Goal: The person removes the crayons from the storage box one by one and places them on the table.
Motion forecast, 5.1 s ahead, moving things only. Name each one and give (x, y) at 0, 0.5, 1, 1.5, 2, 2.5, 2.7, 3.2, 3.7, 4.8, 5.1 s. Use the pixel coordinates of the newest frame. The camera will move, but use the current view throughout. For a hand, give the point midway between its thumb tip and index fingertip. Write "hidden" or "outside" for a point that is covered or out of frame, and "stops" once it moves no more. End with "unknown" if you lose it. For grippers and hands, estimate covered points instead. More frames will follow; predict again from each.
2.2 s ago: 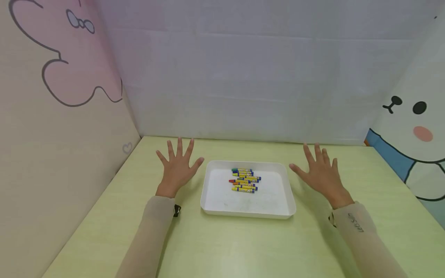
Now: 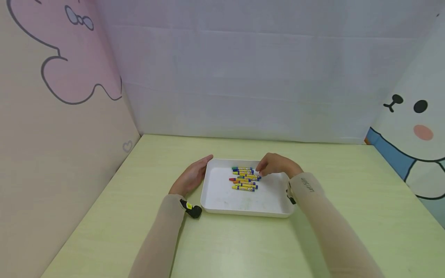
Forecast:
yellow-tipped crayon: (250, 176) (250, 176) (249, 176) (250, 176) (250, 172) (255, 169) (258, 168) (266, 162) (279, 157) (294, 164) (296, 164)
right hand: (257, 174) (258, 176) (258, 178) (258, 178) (259, 174) (263, 170) (265, 169) (274, 163) (288, 160) (302, 165) (303, 166)

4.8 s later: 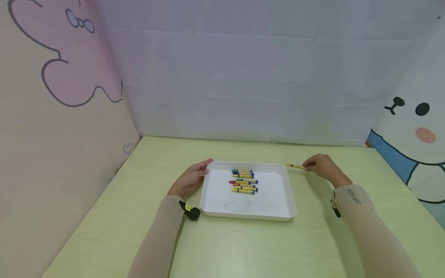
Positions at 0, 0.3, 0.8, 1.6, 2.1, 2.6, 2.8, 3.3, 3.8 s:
right hand: (303, 168) (304, 169) (302, 170) (303, 170) (307, 166) (297, 157) (290, 156) (276, 157) (263, 167)

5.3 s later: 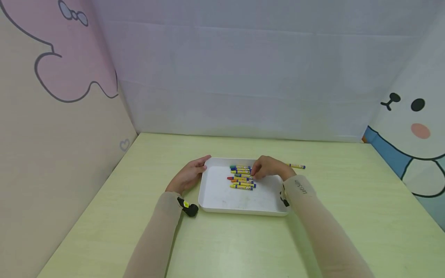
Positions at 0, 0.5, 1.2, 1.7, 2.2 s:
gray-tipped crayon: (244, 176) (244, 176) (245, 175) (249, 170) (257, 167)
right hand: (253, 178) (252, 178) (253, 175) (256, 170) (264, 168)

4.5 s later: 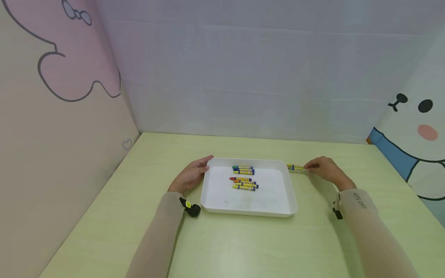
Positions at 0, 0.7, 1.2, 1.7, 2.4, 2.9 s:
right hand: (304, 169) (304, 169) (304, 169) (303, 164) (285, 156) (268, 161)

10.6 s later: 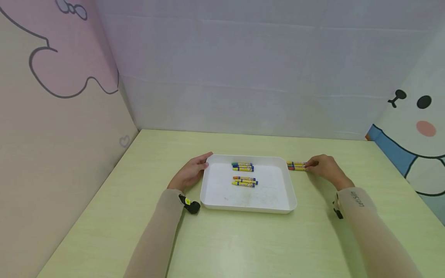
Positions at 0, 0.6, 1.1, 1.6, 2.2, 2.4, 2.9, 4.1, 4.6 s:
right hand: (305, 168) (298, 161) (285, 158) (268, 162) (255, 171) (252, 174) (249, 177) stops

